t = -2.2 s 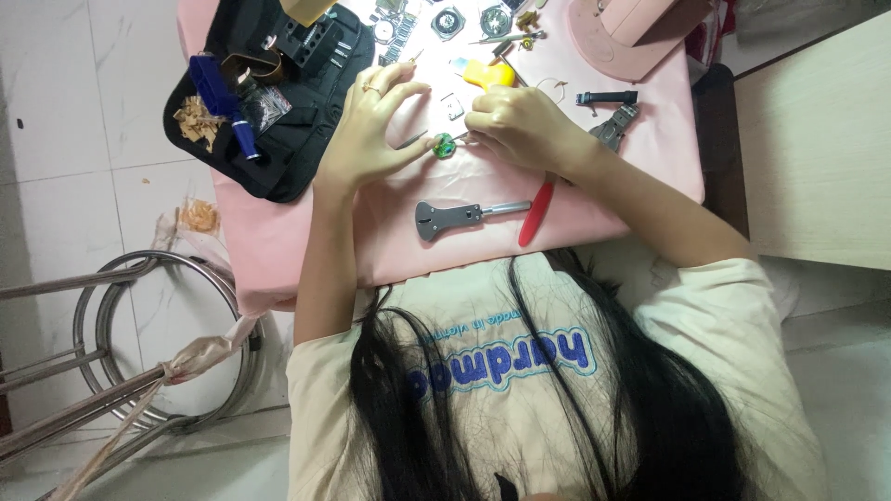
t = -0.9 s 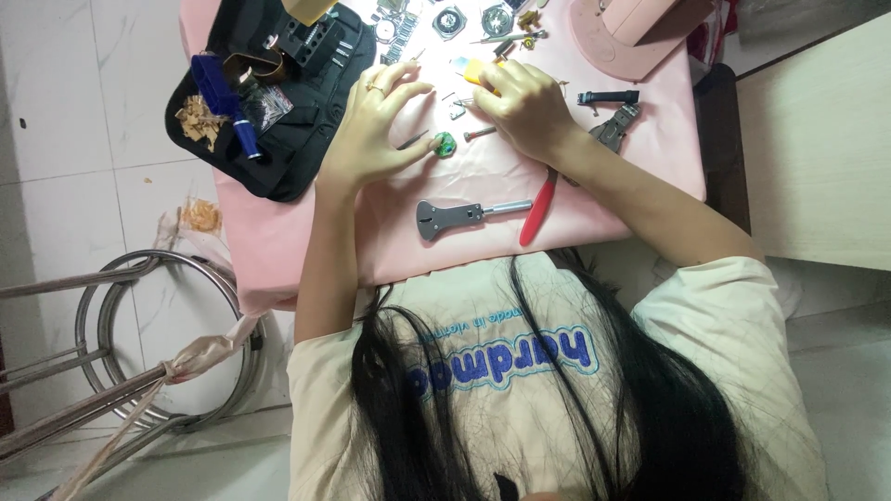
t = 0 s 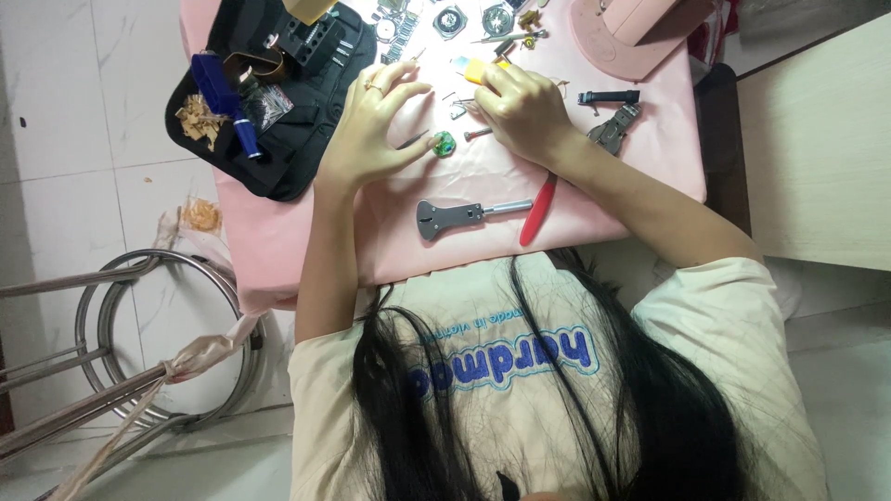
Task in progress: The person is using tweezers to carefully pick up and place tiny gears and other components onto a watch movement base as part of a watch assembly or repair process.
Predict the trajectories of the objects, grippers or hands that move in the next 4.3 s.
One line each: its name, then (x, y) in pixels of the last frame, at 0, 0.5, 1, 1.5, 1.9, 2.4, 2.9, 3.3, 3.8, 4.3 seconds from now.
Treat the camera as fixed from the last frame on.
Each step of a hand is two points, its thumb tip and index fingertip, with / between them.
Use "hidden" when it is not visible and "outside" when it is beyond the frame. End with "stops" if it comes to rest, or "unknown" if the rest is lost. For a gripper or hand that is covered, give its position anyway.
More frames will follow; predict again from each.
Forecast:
left hand: (434, 139)/(430, 96) (449, 127)/(442, 81) (457, 134)/(457, 83) (461, 137)/(458, 83) (460, 137)/(458, 86) (455, 137)/(452, 92) (459, 132)/(454, 91) (458, 123)/(458, 99) stops
right hand: (478, 93)/(496, 108) (478, 91)/(492, 96) (485, 86)/(494, 89) stops

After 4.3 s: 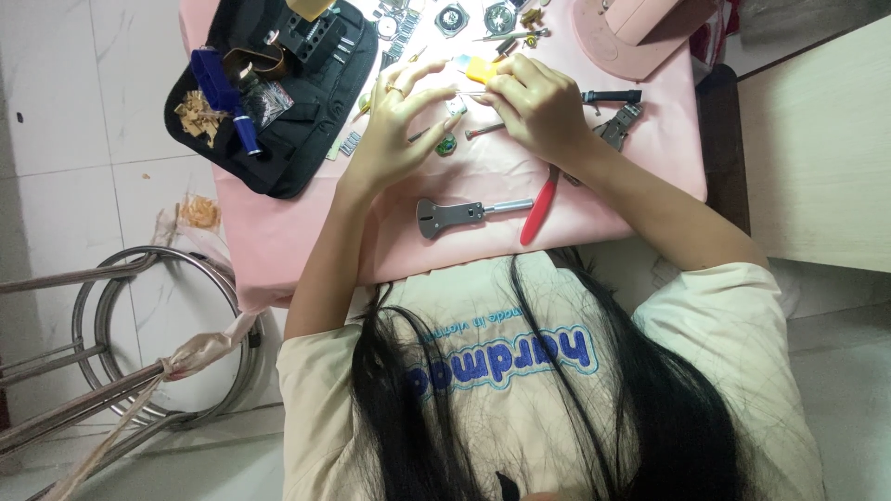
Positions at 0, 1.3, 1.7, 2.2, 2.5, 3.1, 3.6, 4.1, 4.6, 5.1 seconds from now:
metal tweezers: (484, 93) (482, 101) (478, 105) (479, 105) (478, 102) (479, 104) (478, 101) (478, 102) (478, 102) (473, 120)
left hand: (456, 119)/(456, 96) (433, 107)/(437, 91) (442, 115)/(447, 105) (443, 117)/(448, 106) (442, 116)/(447, 107) (442, 116)/(447, 106) (442, 117)/(449, 105) (444, 119)/(450, 103) (446, 120)/(452, 104) (440, 124)/(435, 118)
right hand: (485, 88)/(494, 88) (488, 90)/(500, 102) (477, 94)/(494, 107) (477, 95)/(499, 110) (477, 93)/(497, 106) (478, 96)/(497, 109) (477, 97)/(496, 107) (481, 93)/(495, 105) (477, 96)/(492, 104) (468, 112)/(479, 117)

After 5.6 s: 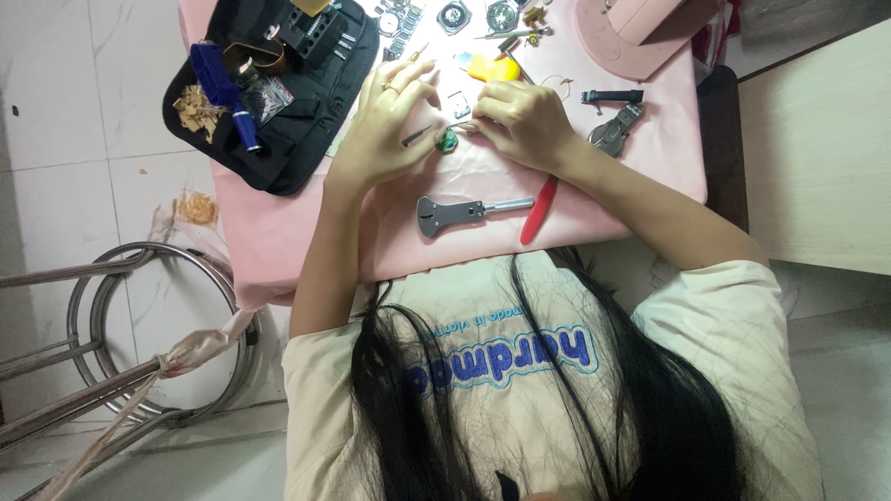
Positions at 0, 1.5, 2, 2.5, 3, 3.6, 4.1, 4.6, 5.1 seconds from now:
metal tweezers: (475, 122) (477, 123) (477, 123) (476, 123) (484, 158) stops
small precision screwdriver: (475, 131) (475, 131) (475, 131) (475, 131) (475, 131) (479, 135) (481, 132) (486, 123) (495, 107)
right hand: (464, 115)/(483, 121) (466, 115)/(488, 120) (466, 114)/(488, 121) (467, 112)/(485, 121) (471, 160)/(483, 149) (476, 137)/(480, 134) (476, 135)/(457, 115) (470, 123)/(485, 118) (474, 112)/(492, 102)

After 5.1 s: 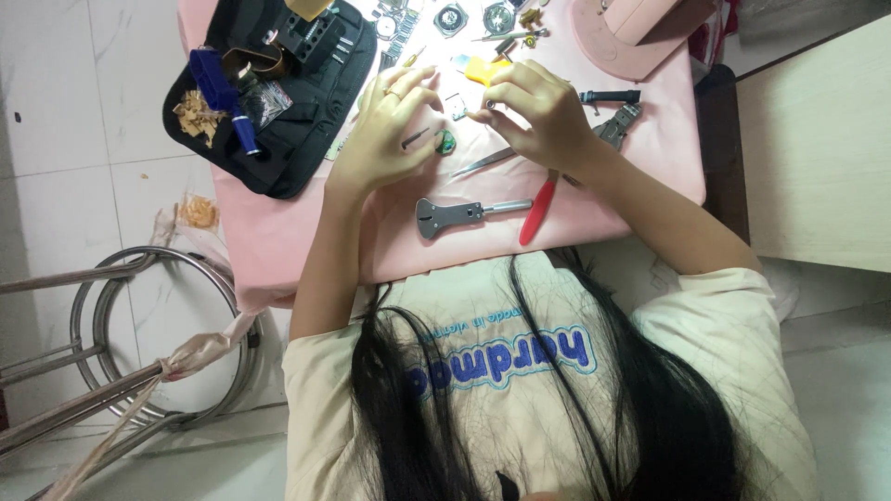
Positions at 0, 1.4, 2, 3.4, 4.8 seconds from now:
small precision screwdriver: (491, 107) (462, 94) (456, 107) (446, 116) (446, 112)
left hand: (438, 135)/(437, 113) (442, 134)/(440, 109) (438, 136)/(424, 50) stops
right hand: (472, 113)/(489, 103) (455, 106)/(469, 110) (442, 109)/(453, 115) (439, 110)/(461, 120) (435, 113)/(456, 115)

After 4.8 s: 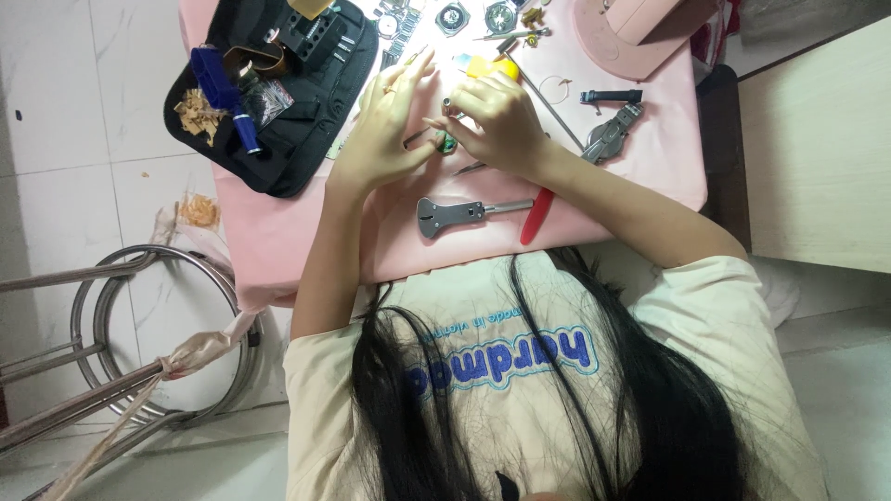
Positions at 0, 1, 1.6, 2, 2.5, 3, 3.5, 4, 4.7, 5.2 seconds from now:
right hand: (437, 113)/(457, 116) (436, 115)/(457, 111) (438, 115)/(457, 106) (436, 115)/(457, 111) (433, 113)/(458, 108) (436, 115)/(456, 114) (435, 116)/(444, 96) (437, 114)/(453, 111) (439, 117)/(453, 117) (437, 115)/(443, 102)

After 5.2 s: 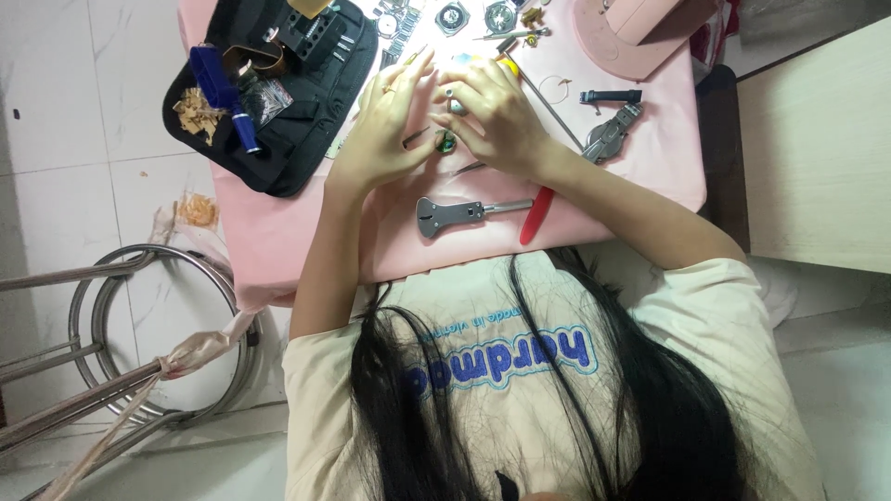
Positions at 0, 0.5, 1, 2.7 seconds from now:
right hand: (436, 115)/(443, 102) (435, 114)/(454, 116) stops

